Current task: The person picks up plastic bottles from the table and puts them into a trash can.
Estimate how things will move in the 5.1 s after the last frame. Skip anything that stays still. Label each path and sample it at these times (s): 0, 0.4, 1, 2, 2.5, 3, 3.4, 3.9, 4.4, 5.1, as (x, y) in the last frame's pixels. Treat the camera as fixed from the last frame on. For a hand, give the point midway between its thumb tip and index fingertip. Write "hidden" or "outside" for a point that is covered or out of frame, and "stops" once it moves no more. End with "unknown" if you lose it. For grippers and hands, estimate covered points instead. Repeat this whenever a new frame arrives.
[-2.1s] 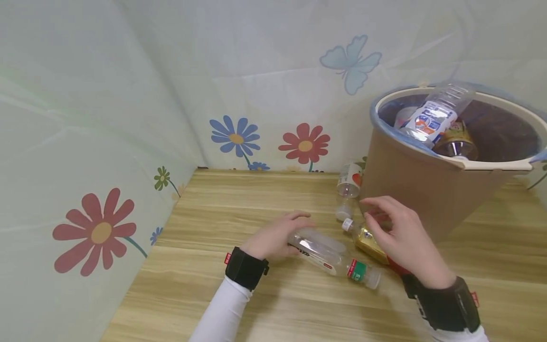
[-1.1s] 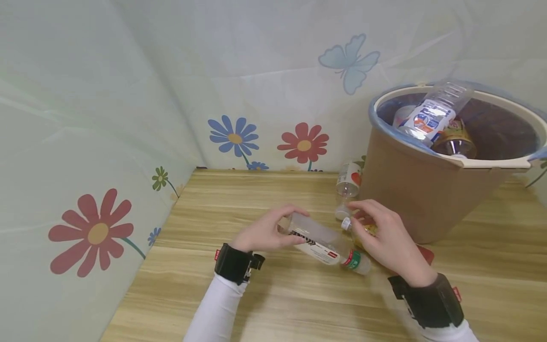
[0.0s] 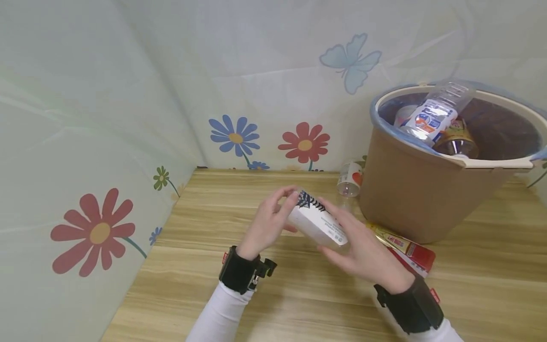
clear square bottle with green neck label: (323, 224) (335, 207) (355, 204) (491, 80) (522, 91) (496, 111) (494, 126) (498, 129) stops
red and gold label bottle: (397, 246) (397, 246) (397, 246) (397, 246) (397, 246) (397, 246) (397, 246) (397, 246) (397, 246) (363, 232)
left hand: (303, 192) (297, 183) (310, 193) (332, 203) (332, 204) (332, 203) (331, 205) (330, 207) (325, 217) (322, 215)
right hand: (323, 222) (340, 207) (357, 193) (494, 70) (534, 75) (513, 93) (487, 106) (440, 141) (373, 197) (357, 216)

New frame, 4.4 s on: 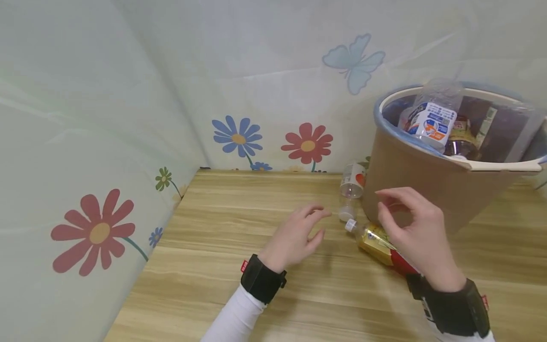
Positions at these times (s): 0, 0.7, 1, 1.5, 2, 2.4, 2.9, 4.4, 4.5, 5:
red and gold label bottle: (385, 248) (374, 237) (373, 238) (375, 245) (345, 245) (348, 246) (349, 248) (338, 229) stops
left hand: (330, 219) (326, 217) (324, 216) (321, 217) (316, 219) (316, 219) (316, 220) (330, 225) stops
right hand: (379, 199) (362, 218) (364, 225) (370, 237) (339, 239) (342, 235) (354, 249) (352, 229) (351, 228) (348, 223)

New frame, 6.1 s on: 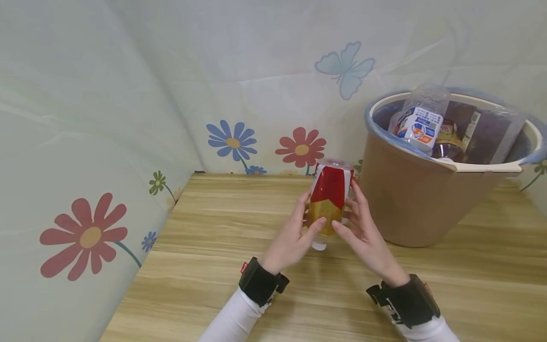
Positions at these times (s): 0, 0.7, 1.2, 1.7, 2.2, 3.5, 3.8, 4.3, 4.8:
red and gold label bottle: (328, 202) (339, 212) (349, 201) (392, 133) (497, 71) (448, 119) (448, 115) (449, 122) (449, 122)
left hand: (325, 203) (323, 208) (320, 207) (336, 211) (345, 224) (343, 222) (342, 222) (333, 215) (315, 210)
right hand: (344, 202) (343, 204) (354, 192) (403, 125) (489, 73) (451, 117) (444, 116) (418, 137) (358, 194)

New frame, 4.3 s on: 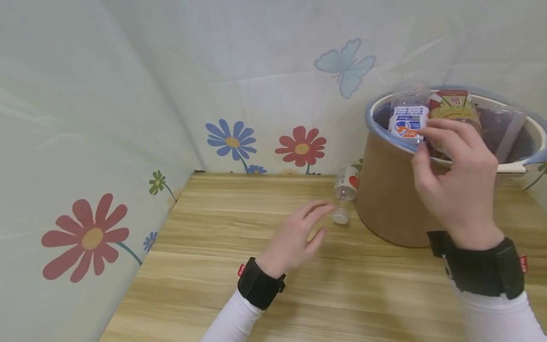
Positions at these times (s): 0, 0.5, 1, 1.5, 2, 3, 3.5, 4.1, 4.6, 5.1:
clear bottle with white label and red fruit picture: (345, 190) (345, 190) (345, 190) (345, 190) (345, 187) (331, 215) (334, 216) (339, 215) (330, 217) (329, 235)
left hand: (333, 216) (315, 211) (312, 217) (309, 217) (307, 217) (302, 214) (322, 221) (341, 237) (326, 253) (307, 248)
right hand: (420, 137) (358, 194) (347, 207) (333, 217) (332, 225) (315, 251) (343, 215) (352, 210) (351, 211) (348, 212)

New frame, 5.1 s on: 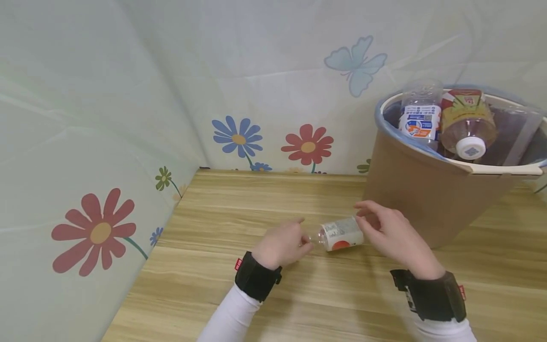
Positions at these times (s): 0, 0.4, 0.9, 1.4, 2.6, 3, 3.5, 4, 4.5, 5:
clear bottle with white label and red fruit picture: (337, 235) (342, 243) (336, 232) (311, 178) (342, 206) (344, 205) (353, 201) (358, 186) (416, 119) hidden
left hand: (313, 247) (333, 242) (324, 232) (304, 192) (332, 201) (317, 195) (312, 193) (320, 199) stops
right hand: (355, 212) (356, 212) (355, 210) (351, 195) (343, 196) (344, 197) (354, 190) (359, 173) (421, 104) unknown

